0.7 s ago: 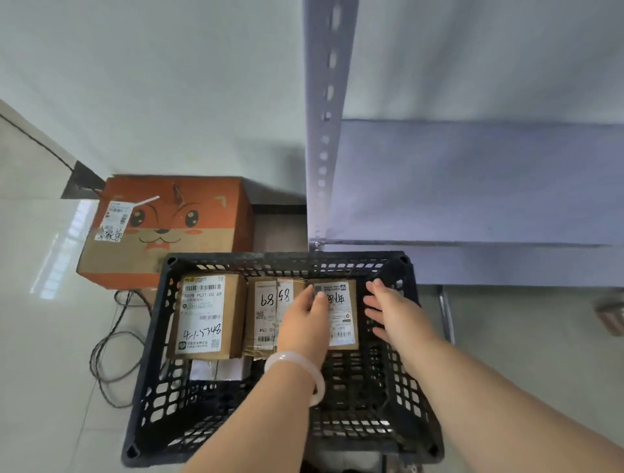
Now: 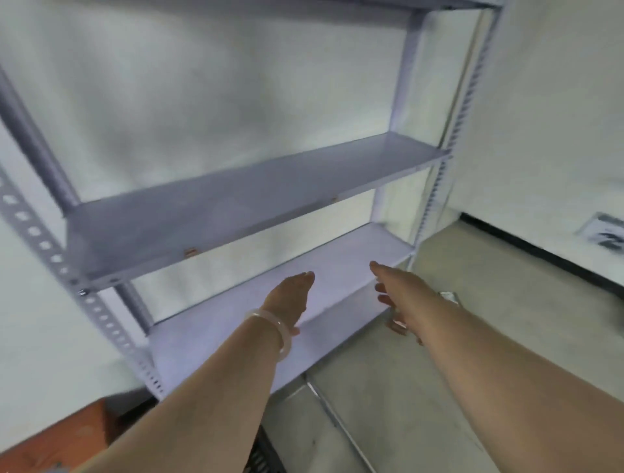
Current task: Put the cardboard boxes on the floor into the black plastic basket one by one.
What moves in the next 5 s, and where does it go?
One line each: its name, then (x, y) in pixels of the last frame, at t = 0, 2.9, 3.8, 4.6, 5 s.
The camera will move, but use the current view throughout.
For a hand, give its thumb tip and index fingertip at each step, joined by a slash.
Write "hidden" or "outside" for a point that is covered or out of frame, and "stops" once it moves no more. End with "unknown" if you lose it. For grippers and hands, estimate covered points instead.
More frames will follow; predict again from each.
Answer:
small cardboard box with white printed label: hidden (434, 336) (462, 241) (568, 162) (535, 204)
left hand: (312, 271)/(309, 275) (431, 337)/(429, 344) (448, 238)/(453, 242) (510, 166)/(502, 170) (468, 205)/(470, 206)
right hand: (370, 259)/(375, 275) (438, 329)/(435, 323) (474, 234)/(464, 238) (549, 151)/(550, 155) (494, 180)/(476, 189)

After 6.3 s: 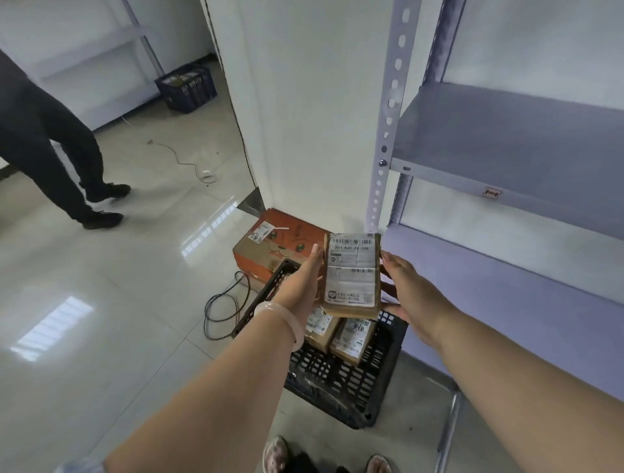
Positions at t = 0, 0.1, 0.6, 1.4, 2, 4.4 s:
small cardboard box with white printed label: (351, 274) (355, 280) (349, 329) (354, 324) (358, 331) (358, 331)
left hand: (322, 245)/(341, 258) (329, 253)/(350, 265) (342, 309)/(344, 313) (349, 312)/(344, 310) (378, 274)/(379, 272) unknown
right hand: (384, 253)/(375, 253) (384, 261)/(376, 262) (364, 319)/(353, 315) (365, 319)/(371, 317) (408, 284)/(413, 285) unknown

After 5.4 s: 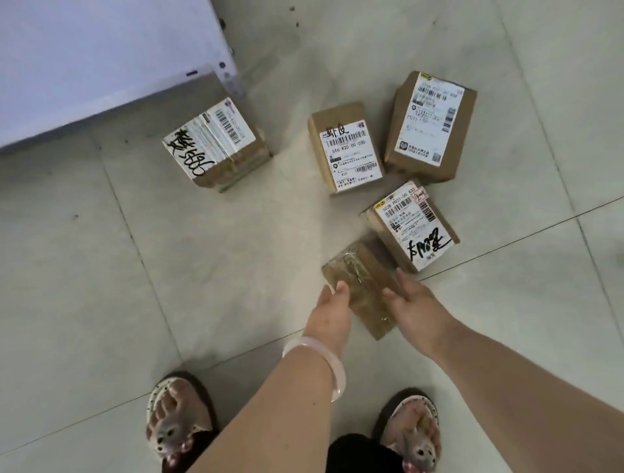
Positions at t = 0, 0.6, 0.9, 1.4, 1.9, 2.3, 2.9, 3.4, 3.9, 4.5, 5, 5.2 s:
taped cardboard box with red-cornered label: (363, 289) (334, 259) hidden hidden hidden hidden hidden hidden hidden hidden hidden hidden
left hand: (339, 278)/(328, 284) (232, 226)/(285, 262) unknown
right hand: (382, 286)/(392, 266) (410, 228)/(375, 240) unknown

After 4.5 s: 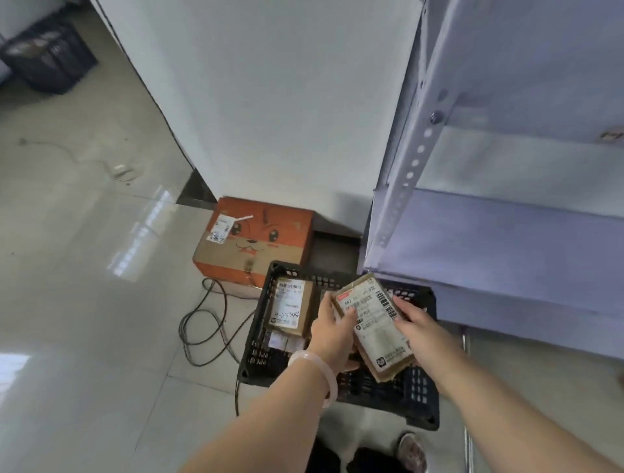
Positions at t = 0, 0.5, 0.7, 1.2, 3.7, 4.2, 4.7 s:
taped cardboard box with red-cornered label: (375, 326) (356, 363) (355, 371) (339, 378) hidden hidden hidden
left hand: (355, 308)/(334, 294) (337, 360)/(320, 349) (335, 359)/(318, 346) (315, 363)/(311, 362) unknown
right hand: (395, 314)/(388, 293) (369, 350)/(379, 335) (369, 350)/(379, 347) (356, 358)/(363, 361) unknown

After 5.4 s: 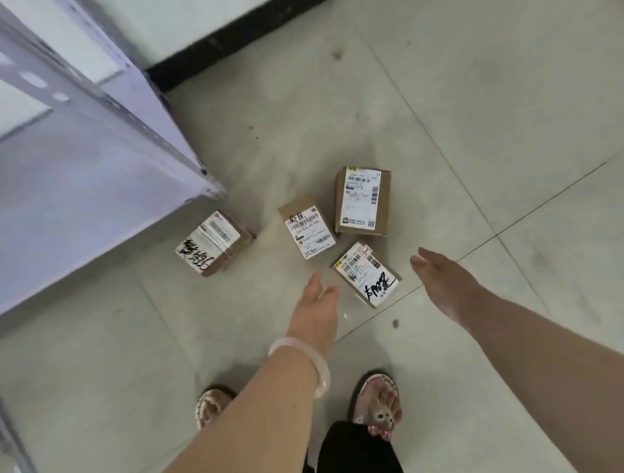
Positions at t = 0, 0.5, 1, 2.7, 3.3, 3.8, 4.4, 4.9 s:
cardboard box with black handwriting and red stamp on label: (367, 274) (359, 291) (337, 188) hidden hidden hidden hidden outside
left hand: (334, 287)/(322, 269) (341, 287)/(332, 273) (289, 107)/(309, 107) unknown
right hand: (412, 255)/(416, 246) (373, 275)/(367, 271) (421, 102)/(354, 135) unknown

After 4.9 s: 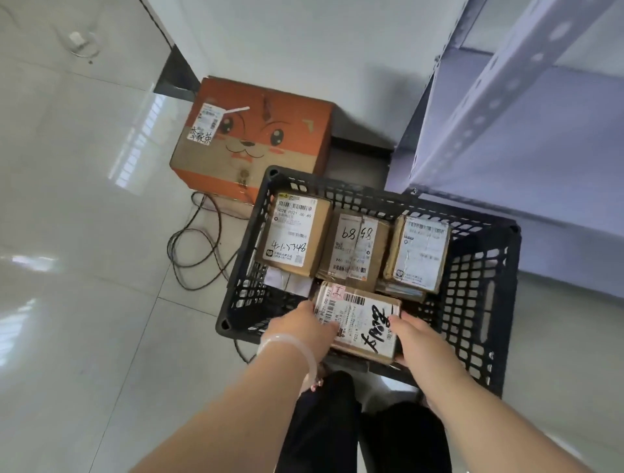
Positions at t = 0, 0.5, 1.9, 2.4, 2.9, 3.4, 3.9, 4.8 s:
cardboard box with black handwriting and red stamp on label: (356, 321) (345, 313) hidden hidden hidden hidden hidden hidden
left hand: (334, 319)/(314, 305) (322, 318)/(306, 302) unknown
right hand: (385, 314)/(387, 309) (370, 300)/(378, 297) unknown

